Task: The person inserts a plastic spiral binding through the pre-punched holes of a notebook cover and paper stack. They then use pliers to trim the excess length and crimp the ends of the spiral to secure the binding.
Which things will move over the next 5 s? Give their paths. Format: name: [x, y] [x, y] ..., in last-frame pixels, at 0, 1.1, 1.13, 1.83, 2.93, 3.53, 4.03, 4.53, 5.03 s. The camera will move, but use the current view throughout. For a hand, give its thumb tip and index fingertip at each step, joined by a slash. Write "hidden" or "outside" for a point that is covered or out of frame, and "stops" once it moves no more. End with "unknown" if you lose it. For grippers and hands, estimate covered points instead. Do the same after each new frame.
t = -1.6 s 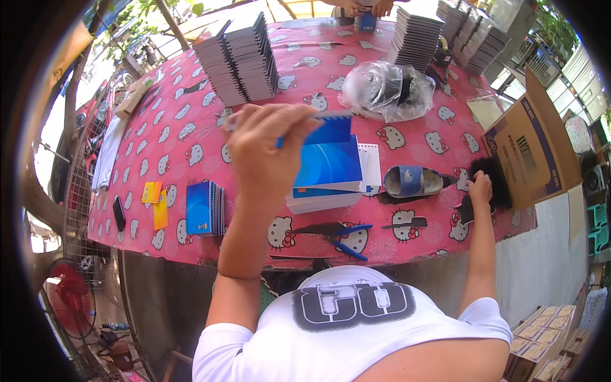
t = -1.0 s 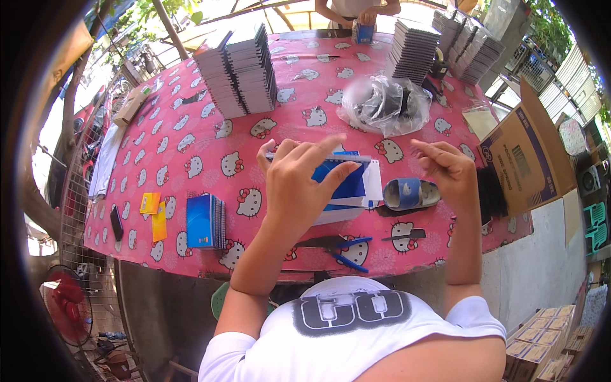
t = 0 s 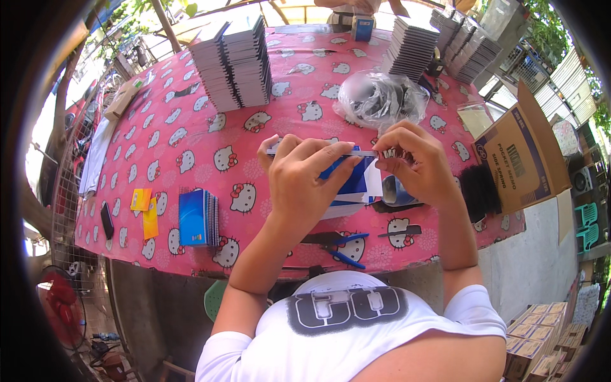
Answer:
blue-covered notebook: [327, 160] [328, 164] [328, 164] [350, 168] [328, 174] [328, 172] [322, 172] [303, 178] [309, 180]
blue slide sandal: [399, 192] hidden hidden [407, 186] [402, 118] [376, 94] [402, 146] [410, 199] [410, 199]
blue-handled pliers: [342, 248] [342, 248] [342, 248] [342, 248] [342, 248] [342, 248] [342, 248] [345, 243] [355, 224]
black spiral coil: [399, 155] [426, 157] [427, 157] [407, 168] [386, 159] [356, 141] [333, 141] [334, 163] [335, 170]
left hand: [354, 159]/[346, 146] [348, 162]/[345, 145] [347, 162]/[344, 144] [353, 167]/[340, 147] [333, 154]/[315, 138] [301, 146]/[287, 120] [305, 153]/[296, 140] [336, 199]/[333, 196] [333, 201]/[324, 203]
right hand: [379, 157]/[374, 141] [365, 157]/[369, 150] [365, 157]/[369, 151] [418, 200]/[424, 184] [393, 128]/[380, 105] [365, 119]/[346, 91] [413, 163]/[415, 144] [348, 250]/[352, 228] [356, 232]/[359, 206]

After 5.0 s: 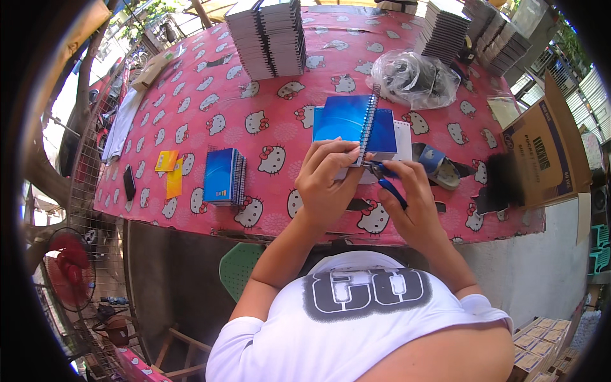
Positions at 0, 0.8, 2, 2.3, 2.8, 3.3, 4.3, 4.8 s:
blue-covered notebook: [343, 126] [218, 179] [221, 174] stops
blue-covered notebook: [382, 132] [382, 132] [324, 136] [336, 128] [357, 126] stops
blue-handled pliers: [384, 179] [385, 217] stops
black spiral coil: [368, 124] [232, 177] [237, 175] stops
left hand: [364, 157]/[355, 156] [228, 140]/[227, 138] [303, 139]/[300, 125] [318, 117]/[318, 94] [333, 133]/[324, 97] [334, 122]/[321, 90] [342, 127]/[332, 100] [342, 126]/[331, 96]
right hand: [384, 190]/[389, 165] [352, 193]/[341, 177] [326, 135]/[314, 128] [346, 130]/[335, 103] [372, 129]/[383, 103] [371, 129]/[384, 106] [371, 134]/[372, 101] [389, 139]/[400, 106]

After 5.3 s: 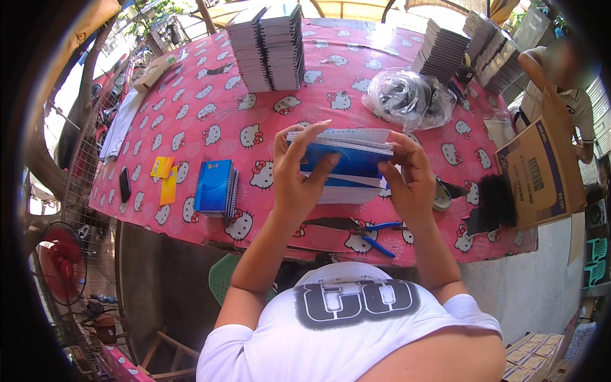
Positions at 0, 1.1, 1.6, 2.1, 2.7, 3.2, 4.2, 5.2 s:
black spiral coil: hidden hidden hidden [482, 161] [403, 167] [402, 162] [419, 148] [412, 143]
left hand: [335, 155]/[324, 123] [366, 153]/[366, 139] [371, 156]/[371, 141] [370, 157]/[375, 135] [370, 152]/[374, 123] [368, 150]/[373, 125] [368, 153]/[368, 144] [366, 148]/[362, 134]
right hand: [378, 166]/[395, 131] [463, 183]/[476, 181] [480, 192]/[486, 192] [474, 163]/[479, 156] [396, 162]/[392, 139] [394, 159]/[394, 141] [406, 152]/[410, 141] [398, 149]/[399, 132]

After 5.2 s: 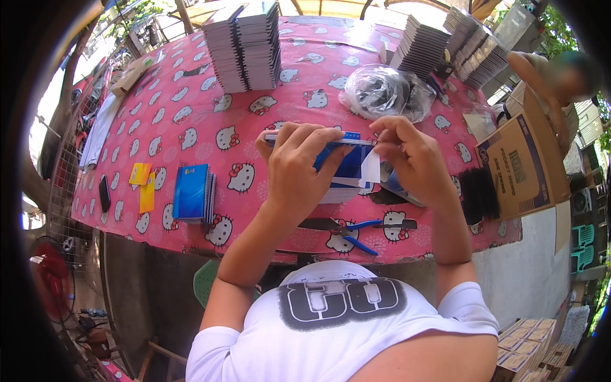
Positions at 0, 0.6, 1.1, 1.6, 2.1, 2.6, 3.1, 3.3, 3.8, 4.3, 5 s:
blue-covered notebook: [327, 149] [324, 150] [320, 145] [331, 145] [336, 148] [324, 148] [295, 130] [306, 146] [313, 150] [306, 152] [183, 194]
blue slide sandal: [396, 184] [396, 184] [396, 184] [415, 104] [392, 96] [369, 88] [409, 182] [407, 188] stops
blue-handled pliers: [354, 235] [354, 235] [354, 235] [354, 235] [354, 235] [354, 235] [354, 235] [354, 235] [354, 205] [346, 213] hidden
black spiral coil: [391, 141] [396, 138] [410, 137] [379, 147] [369, 139] [350, 128] [323, 112] [334, 151] [340, 152] [336, 143] [196, 195]
left hand: [343, 147]/[339, 133] [343, 149]/[341, 138] [335, 146]/[332, 125] [346, 150]/[334, 133] [345, 144]/[328, 125] [296, 133]/[286, 107] [316, 142]/[300, 129] [332, 186]/[320, 179] [335, 187]/[329, 179] [308, 175]/[300, 176] [174, 198]/[174, 197]
right hand: [376, 148]/[378, 131] [361, 148]/[371, 137] [415, 187]/[424, 172] [410, 113]/[408, 99] [390, 116]/[390, 97] [359, 111]/[352, 83] [417, 201]/[426, 184] [364, 237]/[374, 211] [351, 219]/[356, 193] [356, 219]/[347, 208] [309, 237]/[303, 227]

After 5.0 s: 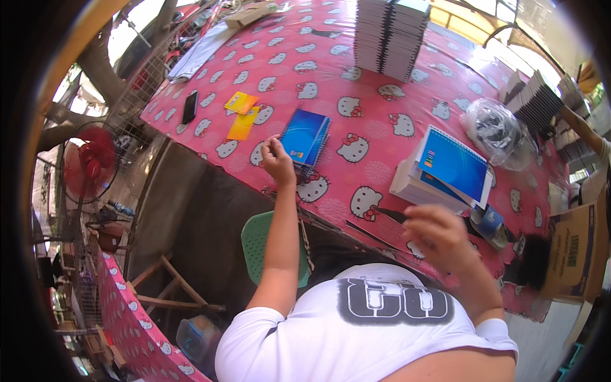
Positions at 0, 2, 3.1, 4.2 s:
blue-covered notebook: [453, 164] [447, 147] [450, 157] [448, 166]
left hand: [274, 139]/[273, 137] [446, 130]/[451, 102] [486, 165]/[484, 154] [479, 163]/[476, 149]
right hand: [412, 230]/[413, 219] [489, 165]/[508, 137] [519, 239]/[524, 242] [501, 178]/[499, 164]

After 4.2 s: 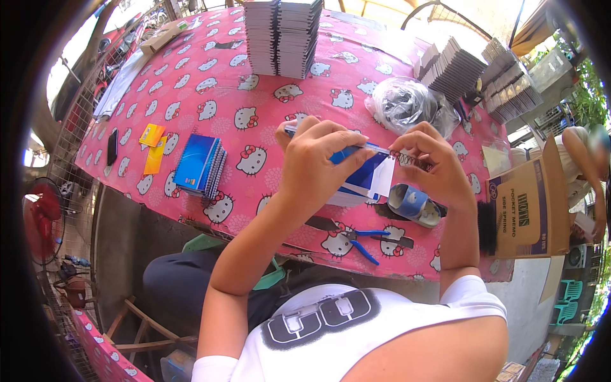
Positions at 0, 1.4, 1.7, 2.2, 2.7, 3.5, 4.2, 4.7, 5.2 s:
blue-covered notebook: [348, 158] [338, 156] [339, 153] [346, 149] [336, 153] [330, 134] [327, 163] [180, 166] [202, 165]
blue slide sandal: [414, 205] [414, 205] [437, 169] [443, 123] [417, 118] [411, 200] stops
blue-handled pliers: [361, 243] [361, 243] [361, 243] [361, 243] [361, 243] [361, 243] [342, 238] [362, 237] [362, 237]
black spiral coil: [409, 159] [407, 177] [403, 171] [402, 165] [369, 146] [367, 146] [353, 172] [190, 167] [222, 168]
left hand: [364, 152]/[357, 137] [355, 156]/[354, 147] [353, 156]/[350, 137] [363, 158]/[351, 134] [321, 136]/[315, 114] [336, 182]/[342, 171] [321, 196]/[320, 189] [194, 127]/[198, 119] [162, 183]/[169, 166]
right hand: [398, 161]/[392, 146] [427, 200]/[438, 187] [436, 188]/[450, 174] [419, 135]/[418, 121] [383, 125]/[386, 106] [372, 242]/[384, 220] [336, 236]/[339, 212] [311, 248]/[310, 230] [224, 131]/[225, 131]

